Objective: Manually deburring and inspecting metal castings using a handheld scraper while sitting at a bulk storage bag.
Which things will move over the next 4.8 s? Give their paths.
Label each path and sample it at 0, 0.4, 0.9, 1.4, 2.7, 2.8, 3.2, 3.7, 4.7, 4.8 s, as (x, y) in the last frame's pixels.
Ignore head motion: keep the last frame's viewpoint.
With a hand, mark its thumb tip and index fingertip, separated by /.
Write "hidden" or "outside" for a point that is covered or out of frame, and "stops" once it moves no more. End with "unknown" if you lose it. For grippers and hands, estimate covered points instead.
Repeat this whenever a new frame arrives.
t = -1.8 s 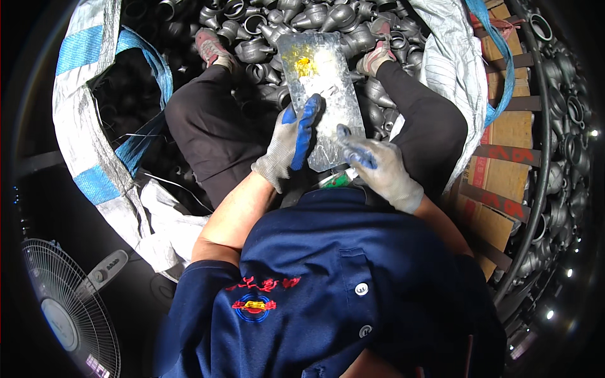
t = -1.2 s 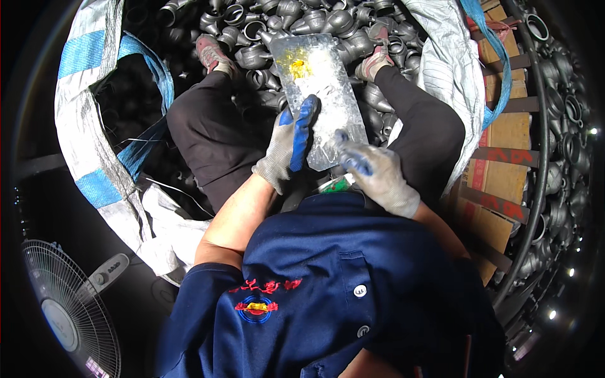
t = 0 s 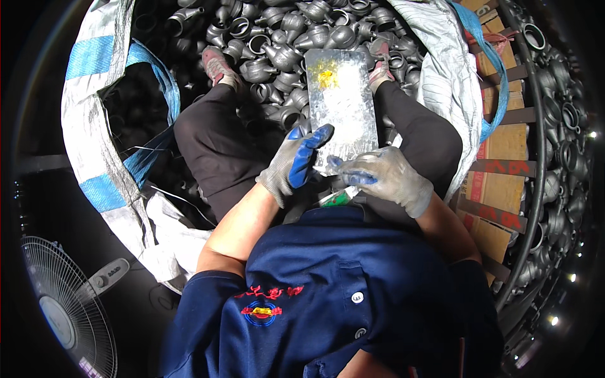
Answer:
thin metal scraper tool: (337, 168) (360, 131) (346, 134) (367, 131) (361, 126) (360, 124) (361, 127) (355, 125) (391, 130) (387, 132)
left hand: (332, 126)/(343, 117) (334, 139)/(338, 119) (341, 148)/(342, 127) (340, 144)/(340, 121) (339, 144)/(339, 121) (337, 146)/(338, 123) (341, 145)/(341, 119) (338, 149)/(338, 123) (334, 139)/(336, 114) (334, 139)/(336, 115)
right hand: (356, 182)/(343, 170) (359, 144)/(355, 122) (357, 149)/(347, 130) (368, 149)/(365, 124) (357, 143)/(357, 121) (356, 142)/(355, 119) (357, 147)/(356, 123) (353, 144)/(351, 124) (389, 153)/(391, 128) (388, 151)/(389, 130)

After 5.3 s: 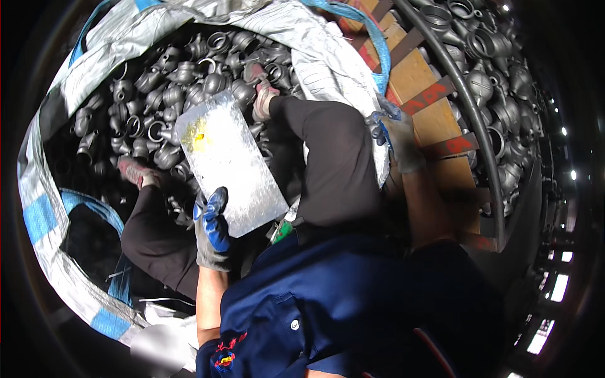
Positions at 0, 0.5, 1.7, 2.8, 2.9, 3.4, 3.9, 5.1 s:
rectangular metal plate with yellow and white paste: (230, 163) (233, 164) (238, 155) (242, 157) (239, 159) (232, 163) (233, 163) (249, 157)
thin metal scraper tool: (383, 106) (392, 143) (270, 160) (263, 168) (273, 162) (278, 176) (282, 177) (257, 138)
left hand: (219, 194)/(220, 174) (219, 194)/(219, 175) (242, 187)/(240, 173) (243, 189)/(239, 175) (240, 186)/(239, 172) (231, 187)/(235, 170) (233, 188)/(234, 169) (238, 204)/(239, 177)
right hand: (374, 115)/(373, 100) (393, 150)/(391, 144) (295, 179)/(276, 158) (285, 179)/(269, 163) (295, 178)/(281, 166) (303, 187)/(289, 175) (303, 189)/(288, 179) (278, 146)/(261, 132)

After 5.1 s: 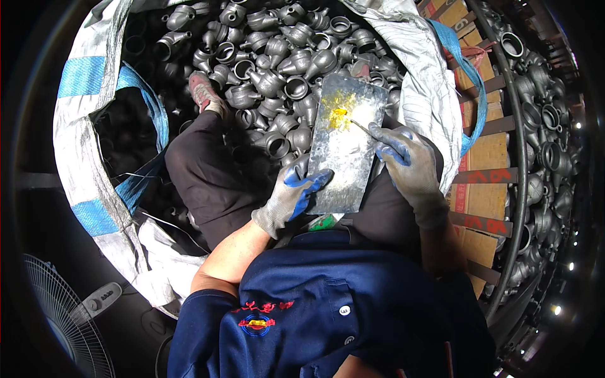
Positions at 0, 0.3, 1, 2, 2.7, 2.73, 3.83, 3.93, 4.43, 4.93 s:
rectangular metal plate with yellow and white paste: (346, 144) (347, 145) (331, 142) (330, 141) (330, 144) stops
thin metal scraper tool: (368, 132) (368, 132) (363, 174) (355, 178) (359, 172) (357, 173) (357, 173) (355, 181) (355, 175) (360, 172)
left hand: (317, 178)/(323, 155) (319, 178)/(325, 157) (321, 162)/(327, 143) stops
right hand: (381, 150)/(375, 130) (381, 150)/(375, 130) (382, 190)/(378, 177) (375, 190)/(367, 177) (374, 190)/(369, 179) (373, 190)/(369, 179) (371, 190)/(367, 178) (370, 192)/(366, 180) (372, 192)/(368, 178) (374, 191)/(369, 176)

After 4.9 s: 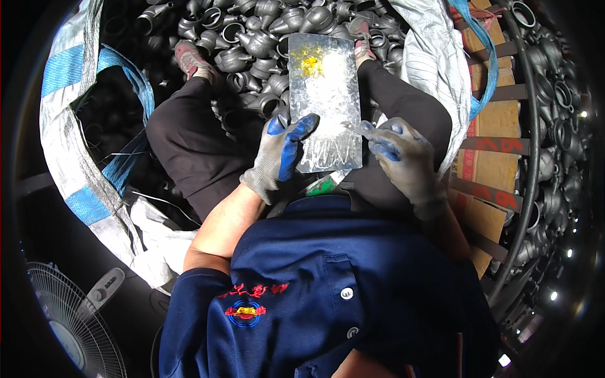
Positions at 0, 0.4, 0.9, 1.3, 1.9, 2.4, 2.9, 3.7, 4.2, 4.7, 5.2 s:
rectangular metal plate with yellow and white paste: (325, 102) (326, 102) (326, 103) (326, 102) (327, 104) (328, 103) (328, 103) (327, 103) (337, 104) (339, 103) (339, 97)
thin metal scraper tool: (360, 130) (355, 140) (355, 137) (360, 138) (361, 136) (356, 141) (358, 139) (371, 133) (362, 139) (363, 138) (385, 121)
left hand: (316, 118)/(323, 100) (317, 119)/(322, 100) (318, 120)/(326, 101) (317, 119)/(322, 101) (318, 118)/(326, 102) (320, 118)/(327, 102) (317, 118)/(324, 103) (317, 117)/(324, 101) (330, 123)/(336, 99) (330, 127)/(339, 105) (328, 123)/(333, 104)
right hand: (376, 152)/(371, 135) (373, 155)/(370, 140) (375, 153)/(370, 140) (373, 151)/(368, 139) (375, 151)/(371, 137) (373, 154)/(367, 140) (376, 154)/(371, 140) (383, 151)/(378, 133) (378, 155)/(374, 142) (375, 158)/(371, 146) (392, 138)/(391, 120)

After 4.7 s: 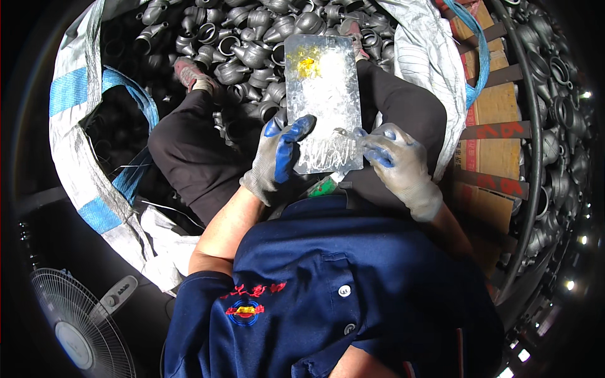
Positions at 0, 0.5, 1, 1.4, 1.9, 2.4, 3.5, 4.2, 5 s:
rectangular metal plate with yellow and white paste: (323, 103) (325, 98) (332, 101) (333, 101) (334, 102) (335, 101) (310, 96) (314, 98) (313, 100)
thin metal scraper tool: (354, 136) (373, 117) (362, 93) (356, 87) (351, 88) (353, 86) (347, 126) (342, 135) (346, 128)
left hand: (317, 127)/(325, 105) (315, 124)/(321, 106) (317, 131)/(319, 117) (316, 131)/(319, 114) (315, 130)/(318, 113) (313, 137)/(315, 114) (299, 116)/(305, 98) (303, 119)/(308, 101) (303, 119)/(308, 101)
right hand: (369, 155)/(363, 143) (382, 132)/(379, 114) (378, 110)/(371, 91) (372, 106)/(366, 87) (369, 108)/(361, 90) (369, 106)/(359, 86) (367, 143)/(361, 129) stops

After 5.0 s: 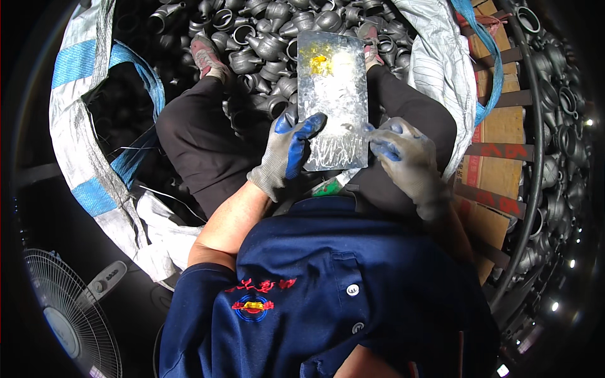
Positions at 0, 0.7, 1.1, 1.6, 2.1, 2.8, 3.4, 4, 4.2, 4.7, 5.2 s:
rectangular metal plate with yellow and white paste: (333, 100) (332, 101) (333, 102) (333, 103) (333, 102) (391, 83) (454, 98) (445, 109) (447, 109) (447, 112) (452, 103)
thin metal scraper tool: (362, 132) (365, 139) (368, 133) (366, 138) (360, 134) (427, 132) (486, 138) (480, 148) (482, 150) (476, 156) (483, 145)
right hand: (380, 149)/(374, 137) (380, 150)/(375, 138) (381, 154)/(377, 138) (380, 154)/(376, 143) (380, 152)/(376, 141) (415, 155)/(412, 136) (473, 139)/(471, 135) (469, 153)/(468, 148) (473, 155)/(470, 148) (468, 156)/(465, 148) (468, 153)/(471, 142)

